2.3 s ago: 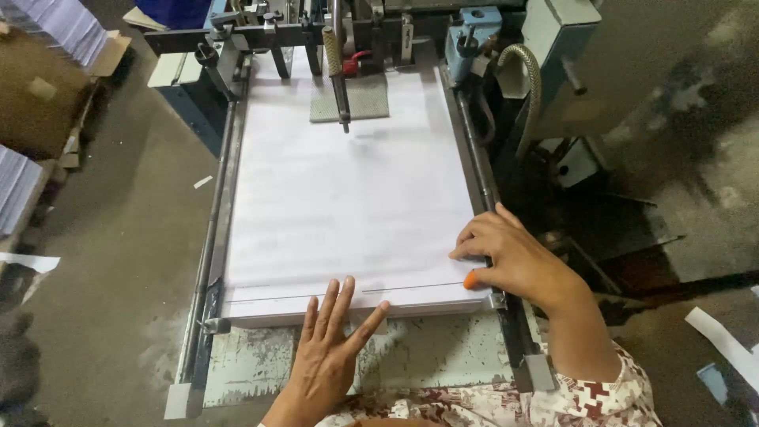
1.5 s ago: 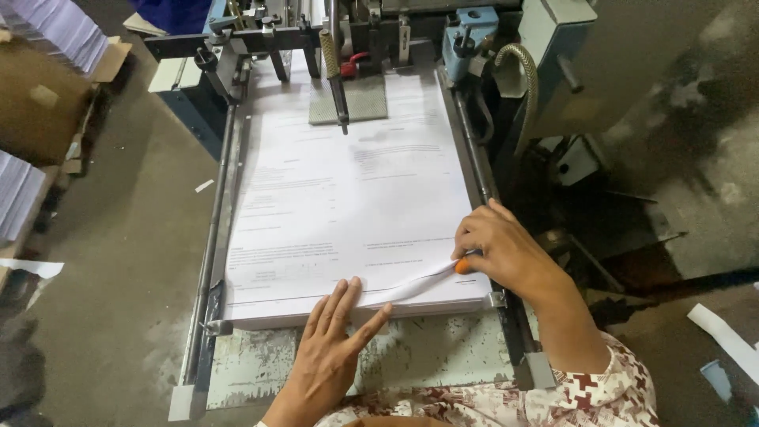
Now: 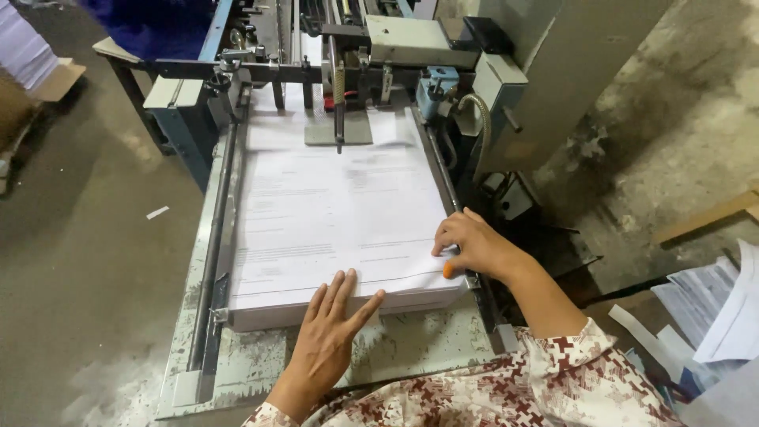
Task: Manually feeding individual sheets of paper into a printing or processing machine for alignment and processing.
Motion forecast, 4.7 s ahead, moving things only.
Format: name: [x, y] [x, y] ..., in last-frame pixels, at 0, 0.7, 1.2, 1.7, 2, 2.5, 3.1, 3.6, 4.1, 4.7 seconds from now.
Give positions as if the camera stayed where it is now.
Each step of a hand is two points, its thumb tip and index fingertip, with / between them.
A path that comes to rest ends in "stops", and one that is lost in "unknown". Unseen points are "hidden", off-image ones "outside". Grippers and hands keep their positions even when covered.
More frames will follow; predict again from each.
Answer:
printed white paper sheets: [338, 208] [336, 203] [335, 205] [335, 204] [336, 228] [336, 217] [336, 205] [336, 213] [336, 216] [335, 204]
right hand: [444, 279]/[438, 261] [436, 262]/[440, 258] [435, 259]/[438, 256] [435, 260]/[437, 257] [442, 280]/[433, 258] [445, 282]/[434, 259] [437, 274]/[436, 262] [441, 277]/[435, 260] [442, 280]/[433, 259] [437, 257]/[433, 258]

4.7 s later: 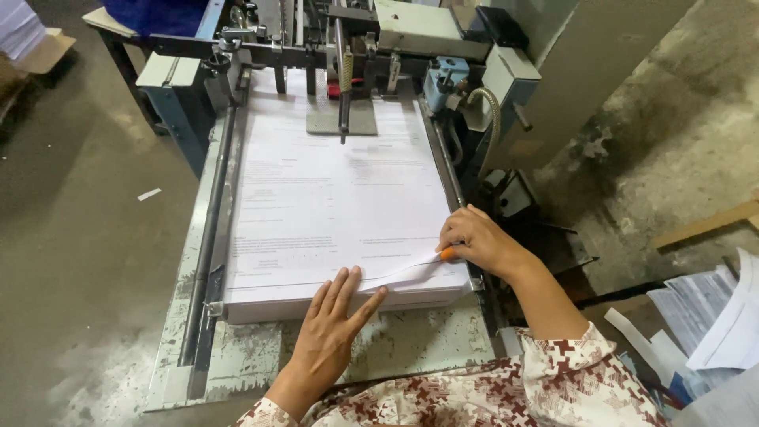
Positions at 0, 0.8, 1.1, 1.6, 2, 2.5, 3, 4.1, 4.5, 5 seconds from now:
printed white paper sheets: [339, 196] [338, 195] [337, 195] [338, 196] [338, 196] [340, 196] [338, 196] [339, 197] [337, 225] [338, 191]
right hand: [442, 255]/[438, 256] [441, 261]/[442, 260] [440, 260]/[442, 261] [444, 255]/[445, 259] [447, 275]/[445, 262] [444, 265]/[446, 261] [440, 262]/[444, 259] [438, 265]/[441, 261] [445, 279]/[438, 259] [446, 279]/[436, 259]

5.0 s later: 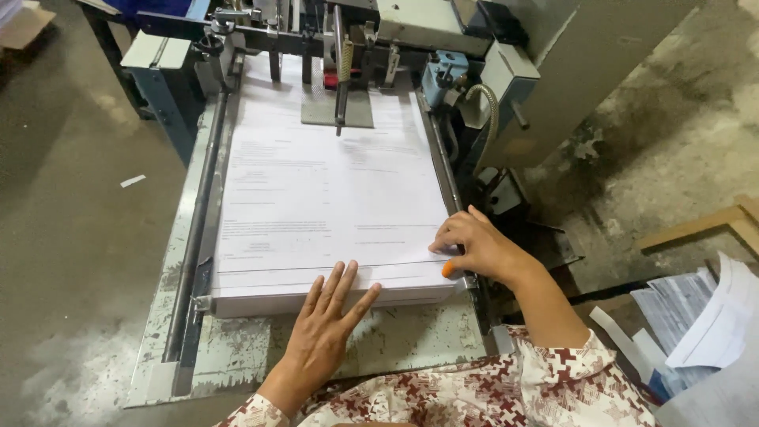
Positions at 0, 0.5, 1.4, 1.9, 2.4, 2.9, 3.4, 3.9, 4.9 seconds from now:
printed white paper sheets: [334, 184] [335, 184] [334, 188] [334, 185] [335, 188] [333, 211] [335, 188] [336, 188] [333, 206]

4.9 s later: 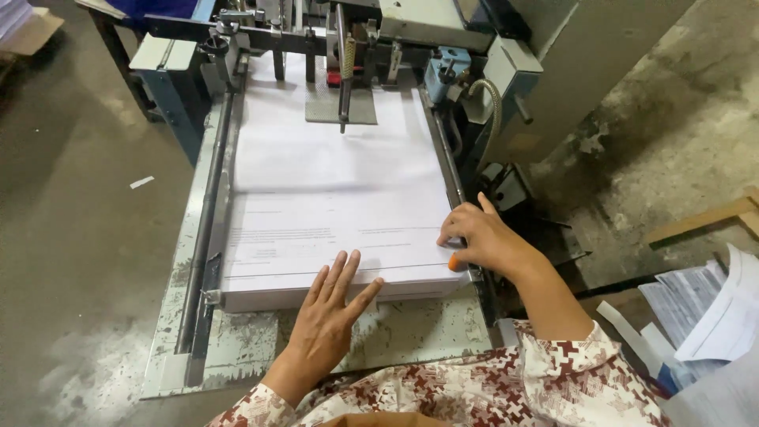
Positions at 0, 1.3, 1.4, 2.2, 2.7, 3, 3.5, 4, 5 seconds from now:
printed white paper sheets: [338, 202] [339, 182] [337, 212] [340, 187] [338, 181] [338, 186] [339, 188] [338, 211] [338, 183]

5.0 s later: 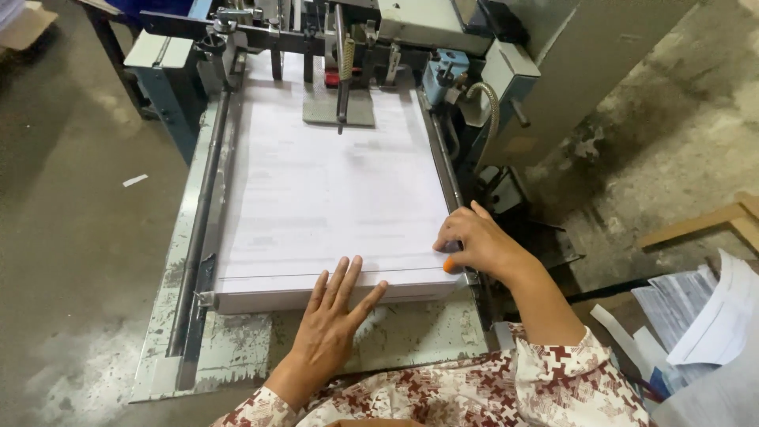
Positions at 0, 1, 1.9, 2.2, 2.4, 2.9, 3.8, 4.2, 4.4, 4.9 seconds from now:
printed white paper sheets: [336, 185] [335, 187] [336, 190] [335, 185] [335, 195] [336, 209] [335, 189] stops
left hand: [329, 325]/[384, 282] [337, 317]/[385, 283] [332, 325]/[386, 283] [330, 324]/[386, 281] [333, 322]/[385, 282] [332, 322]/[386, 282] [341, 321]/[386, 283] [346, 320]/[390, 283] [332, 322]/[389, 281] [333, 327]/[389, 282]
right hand: [446, 272]/[437, 255] [438, 259]/[439, 256] [443, 272]/[439, 254] [443, 264]/[437, 253] [445, 277]/[439, 255] [445, 277]/[439, 256] [443, 262]/[440, 255] [441, 254]/[441, 252] [445, 268]/[437, 253] [444, 264]/[440, 254]

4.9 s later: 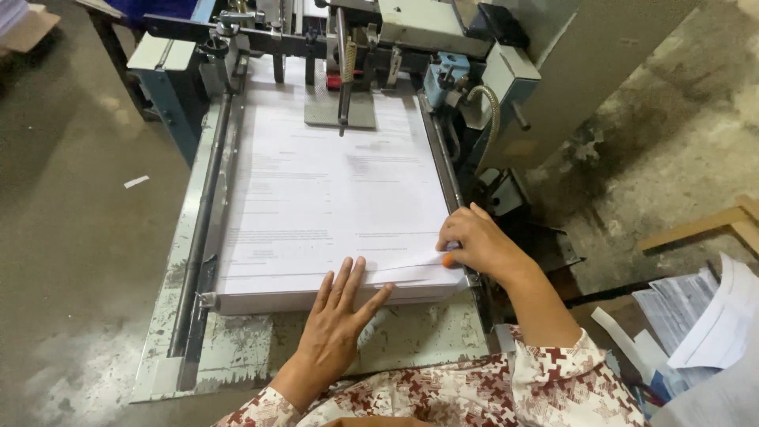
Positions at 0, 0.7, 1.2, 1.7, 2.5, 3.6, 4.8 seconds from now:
printed white paper sheets: [336, 189] [336, 208] [337, 190] [338, 186] [363, 185] stops
left hand: [334, 328]/[390, 283] [336, 324]/[391, 283] [338, 323]/[393, 286] [335, 323]/[394, 281] [348, 313]/[404, 275] stops

